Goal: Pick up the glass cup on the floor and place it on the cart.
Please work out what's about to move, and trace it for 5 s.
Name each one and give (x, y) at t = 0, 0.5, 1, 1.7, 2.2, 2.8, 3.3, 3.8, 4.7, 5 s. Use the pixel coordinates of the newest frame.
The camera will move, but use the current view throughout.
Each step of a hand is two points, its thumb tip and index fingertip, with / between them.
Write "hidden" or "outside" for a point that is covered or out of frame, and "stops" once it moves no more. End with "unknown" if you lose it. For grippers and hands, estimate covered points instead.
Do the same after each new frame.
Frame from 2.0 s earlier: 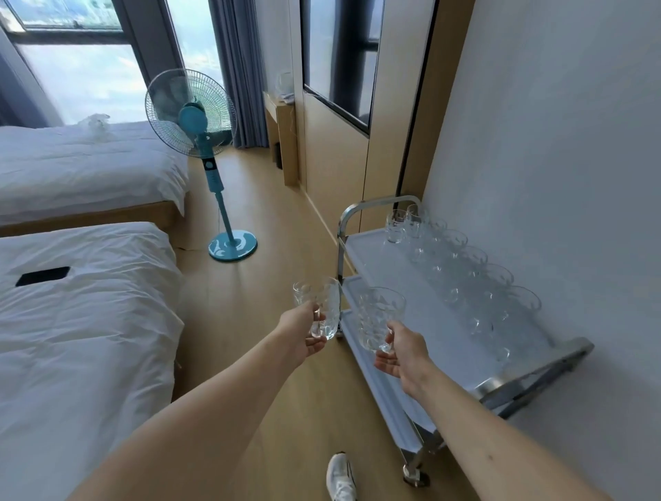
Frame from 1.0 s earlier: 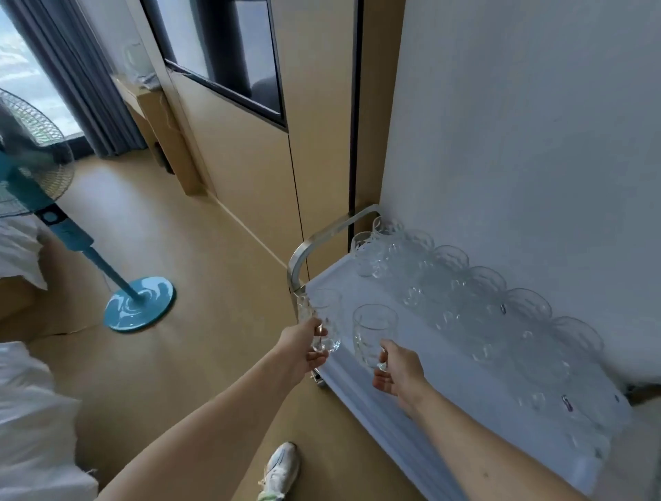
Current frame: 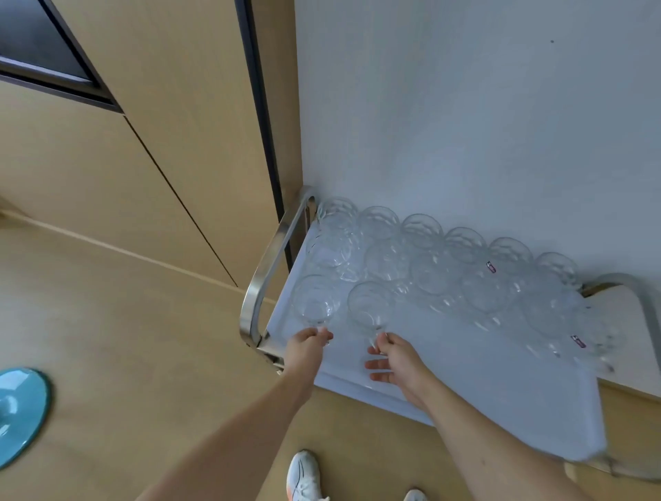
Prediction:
left hand: (322, 328)/(332, 335) (332, 320)/(339, 329) (333, 327)/(328, 330) outside outside outside outside outside outside outside
right hand: (379, 335)/(368, 344) (375, 330)/(368, 339) (394, 348)/(398, 344) outside outside outside outside outside outside outside

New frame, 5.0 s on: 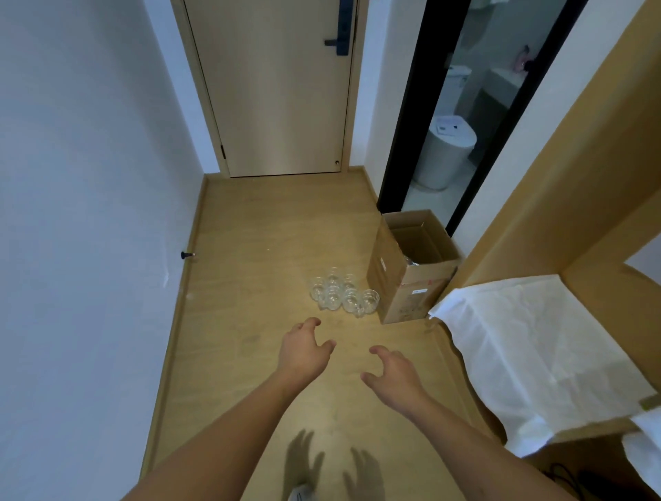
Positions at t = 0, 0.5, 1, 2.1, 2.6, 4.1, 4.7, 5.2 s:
clear glass mug: (351, 301) (351, 301) (351, 301) (351, 301) (352, 299) (245, 40) (89, 55) outside
clear glass mug: (369, 301) (369, 301) (369, 301) (369, 301) (371, 299) (302, 49) (201, 27) (45, 139)
left hand: (333, 339)/(317, 322) (329, 283)/(317, 275) (349, 257)/(341, 255) (360, 308)/(359, 311) (356, 309)/(358, 311) (249, 32)/(255, 39) (109, 44)/(127, 57) outside
right hand: (361, 373)/(370, 350) (350, 310)/(359, 299) (359, 280)/(366, 279) (362, 308)/(362, 312) (365, 314)/(363, 311) (305, 53)/(304, 69) (200, 41)/(217, 61) (15, 172)/(81, 197)

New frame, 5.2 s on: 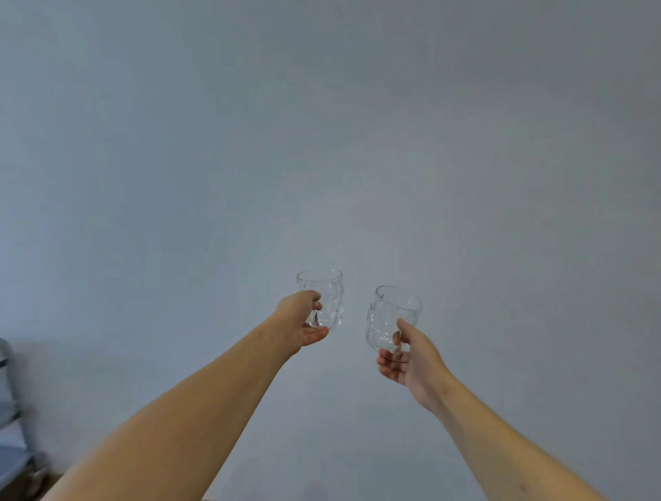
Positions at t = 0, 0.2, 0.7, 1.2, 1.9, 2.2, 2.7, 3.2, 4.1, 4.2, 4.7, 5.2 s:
clear glass mug: (321, 299) (222, 304) outside outside outside outside outside outside outside outside outside outside
clear glass mug: (393, 318) (291, 312) (35, 335) outside outside outside outside outside outside outside outside outside
left hand: (320, 299)/(321, 308) (219, 306)/(221, 316) outside outside outside outside outside outside outside outside outside outside
right hand: (396, 323)/(396, 344) (298, 319)/(300, 338) (57, 343)/(63, 362) outside outside outside outside outside outside outside outside outside

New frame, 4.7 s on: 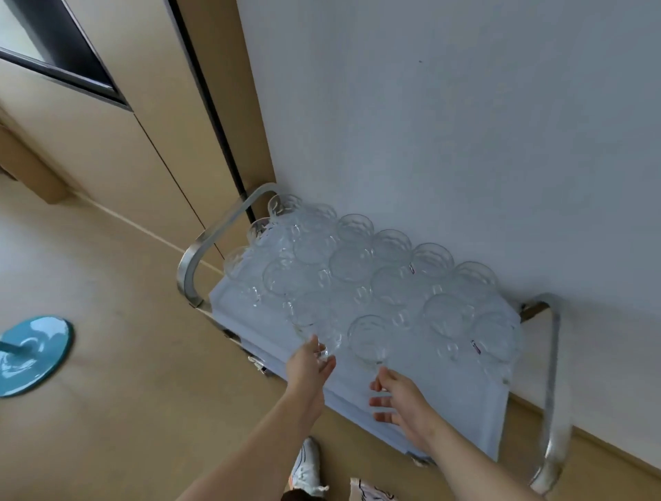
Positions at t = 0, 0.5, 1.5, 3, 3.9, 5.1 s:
clear glass mug: (314, 321) (320, 305) (323, 298) hidden hidden hidden
clear glass mug: (371, 341) (372, 332) (363, 320) hidden hidden hidden
left hand: (318, 338)/(326, 346) (322, 331)/(330, 340) (331, 328)/(332, 331) unknown
right hand: (381, 369)/(372, 387) (379, 359)/(370, 370) (370, 349)/(366, 350) unknown

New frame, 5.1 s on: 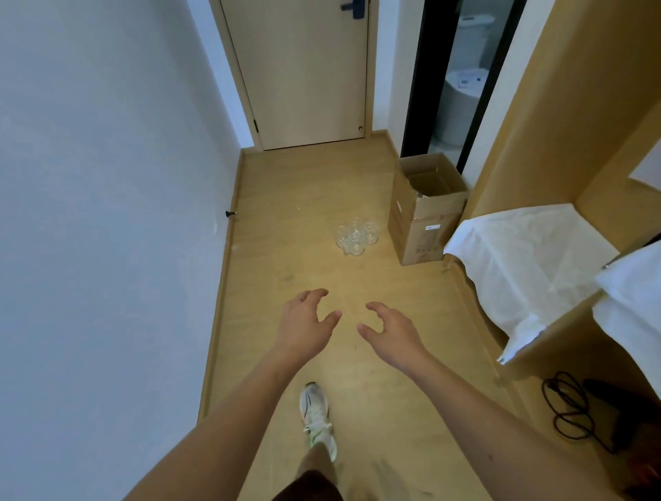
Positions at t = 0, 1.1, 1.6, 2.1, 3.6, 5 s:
clear glass mug: (343, 237) (343, 237) (343, 237) (343, 237) (342, 233) (446, 72)
clear glass mug: (354, 243) (354, 243) (354, 243) (354, 243) (358, 241) (464, 93)
left hand: (339, 310)/(325, 291) (297, 200)/(292, 196) (310, 172)/(306, 172) (321, 188)/(319, 190) (340, 239)/(342, 239) (439, 71)/(431, 76)
right hand: (356, 325)/(366, 305) (320, 209)/(330, 204) (329, 184)/(337, 185) (334, 196)/(342, 199) (350, 247)/(347, 245) (454, 95)/(446, 94)

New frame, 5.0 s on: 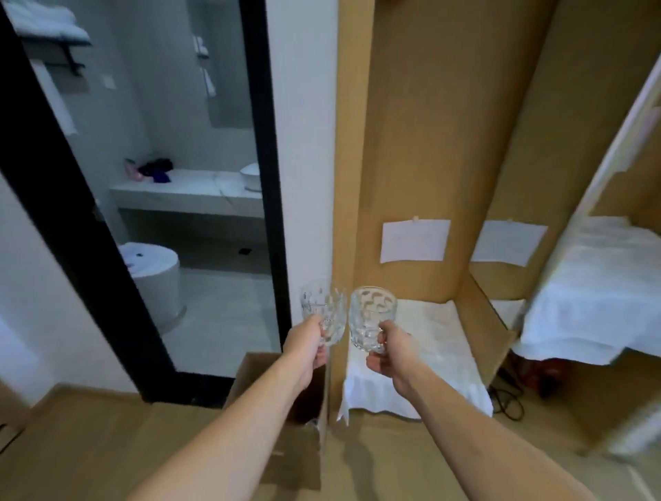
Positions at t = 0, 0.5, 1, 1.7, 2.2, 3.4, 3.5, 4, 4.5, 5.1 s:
clear glass mug: (323, 313) (500, 338) outside outside outside outside outside outside hidden hidden
clear glass mug: (372, 318) (586, 399) outside hidden hidden hidden hidden hidden hidden hidden
left hand: (322, 319)/(324, 332) (488, 336)/(486, 357) outside outside outside outside outside outside unknown
right hand: (381, 330)/(386, 339) (593, 408)/(576, 419) outside unknown

